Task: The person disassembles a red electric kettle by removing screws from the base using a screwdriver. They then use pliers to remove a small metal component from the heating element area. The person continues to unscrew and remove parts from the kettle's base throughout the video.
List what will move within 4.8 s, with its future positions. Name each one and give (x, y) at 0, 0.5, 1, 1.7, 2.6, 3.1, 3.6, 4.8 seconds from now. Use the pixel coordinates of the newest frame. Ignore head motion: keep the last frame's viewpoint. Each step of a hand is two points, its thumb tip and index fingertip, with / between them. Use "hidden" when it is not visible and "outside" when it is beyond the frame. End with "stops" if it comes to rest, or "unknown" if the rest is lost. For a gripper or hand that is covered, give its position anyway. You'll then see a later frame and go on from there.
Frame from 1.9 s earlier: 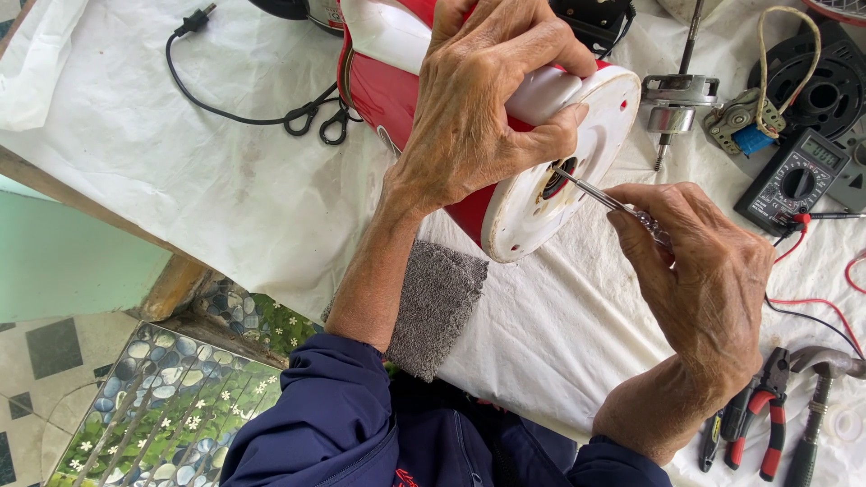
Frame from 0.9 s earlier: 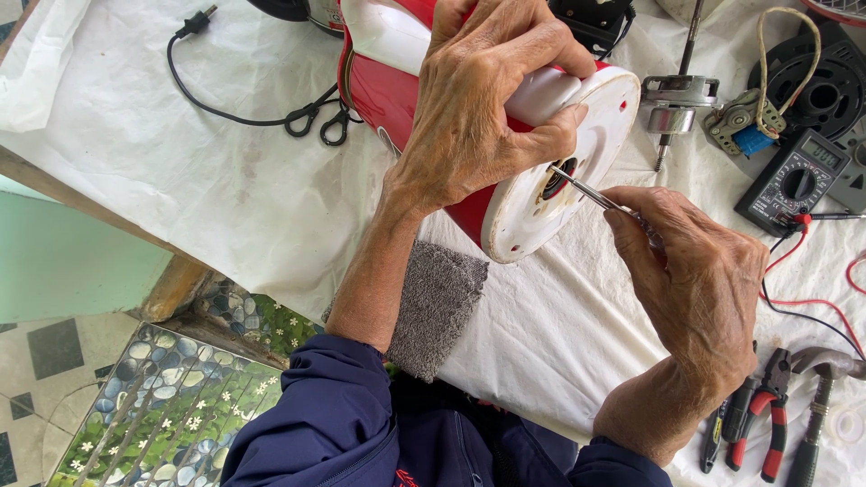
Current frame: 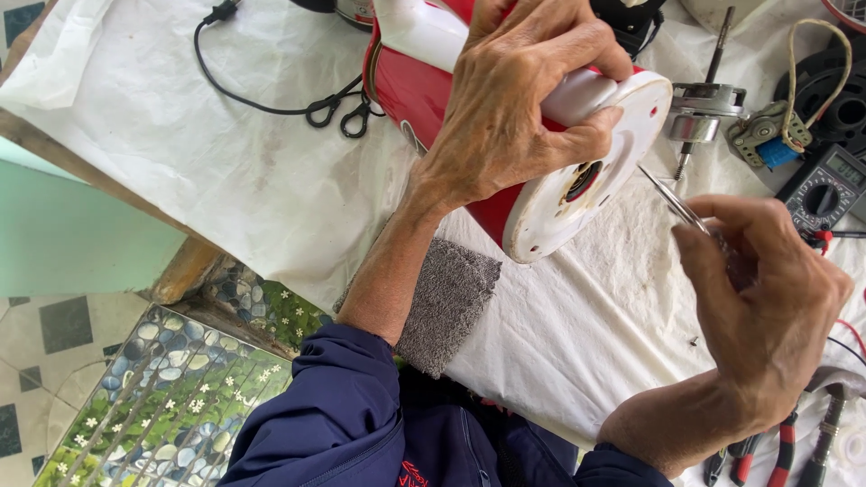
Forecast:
screwdriver with clear handle: (697, 223) (455, 293) (479, 295) (649, 230) (643, 229) (640, 221) (643, 221) (636, 228)
right hand: (674, 233)/(701, 209) (462, 290)/(421, 233) (480, 313)/(461, 259) (632, 244)/(644, 214) (630, 240)/(643, 212) (640, 237)/(646, 206) (638, 228)/(651, 215) (618, 233)/(627, 214)

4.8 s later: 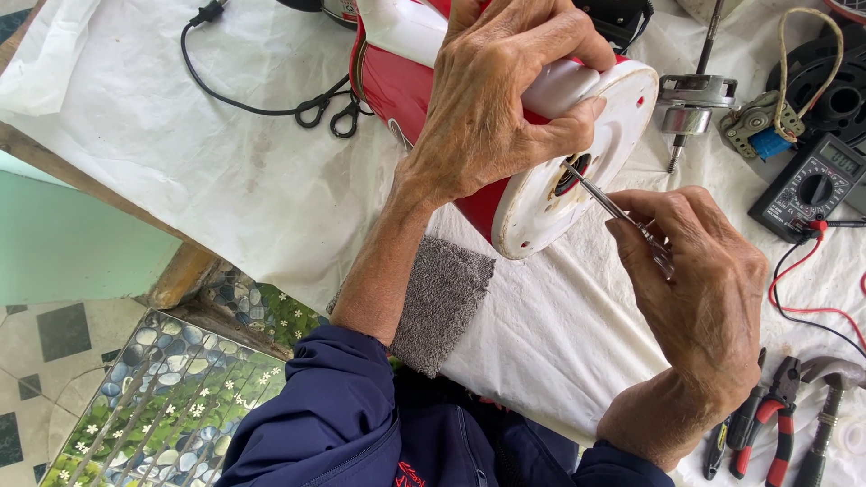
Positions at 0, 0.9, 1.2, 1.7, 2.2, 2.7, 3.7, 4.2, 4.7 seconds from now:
red and white electric kettle: (495, 111) (497, 113) (512, 114) (577, 117) (558, 99) (543, 96) (702, 177) (714, 192) (723, 196)
screwdriver with clear handle: (625, 219) (587, 187) (610, 211) (617, 214) (622, 216) (627, 219) (682, 222) (677, 234) (681, 235)
left hand: (597, 107)/(598, 81) (616, 109)/(611, 87) (656, 137)/(666, 120) (559, 41)/(547, 45) (580, 100)/(584, 66) outside/(556, 2) (798, 194)/(825, 174) (784, 234)/(818, 196) (788, 220)/(811, 210)
right hand: (608, 225)/(616, 206) (583, 204)/(591, 180) (610, 217)/(635, 191) (623, 212)/(625, 185) (585, 226)/(632, 186) (572, 234)/(620, 184) (711, 207)/(682, 195) (720, 215)/(688, 195) (721, 213)/(694, 194)

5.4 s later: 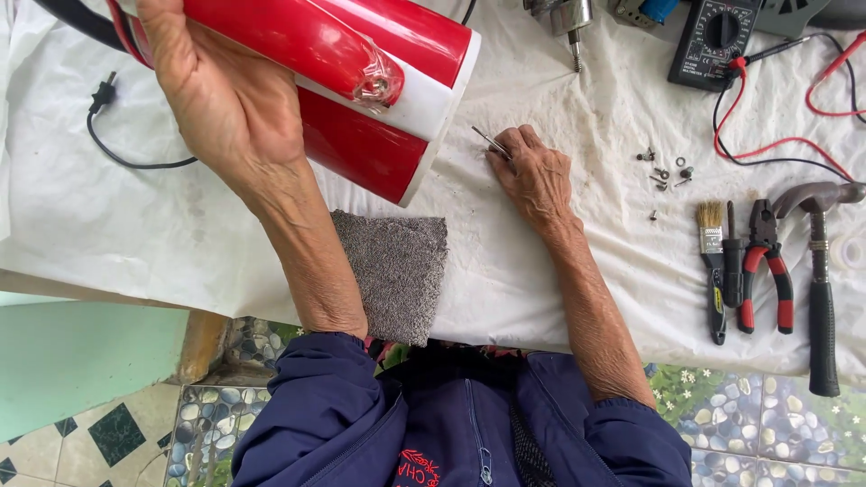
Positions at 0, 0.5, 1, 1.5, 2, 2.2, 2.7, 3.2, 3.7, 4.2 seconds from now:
red and white electric kettle: (325, 81) (330, 101) (362, 100) (344, 81) (359, 79) (360, 87) (349, 109) (347, 100) (350, 84) (353, 62)
screwdriver with clear handle: (502, 152) (634, 112) (504, 200) (508, 135) (484, 151) (487, 145) (495, 159) (490, 146) (504, 136) (528, 113)
left hand: (163, 10)/outside outside outside outside outside (323, 83)/(322, 53) (441, 207)/(439, 191) (406, 195)/(355, 154) (406, 87)/(379, 16) outside
right hand: (493, 155)/(501, 149) (611, 121)/(621, 109) (492, 128)/(491, 121) (486, 133)/(500, 83) (441, 174)/(477, 104) (444, 168)/(476, 101) (461, 180)/(475, 116) (457, 165)/(472, 125) (484, 151)/(481, 115) (534, 119)/(533, 104)

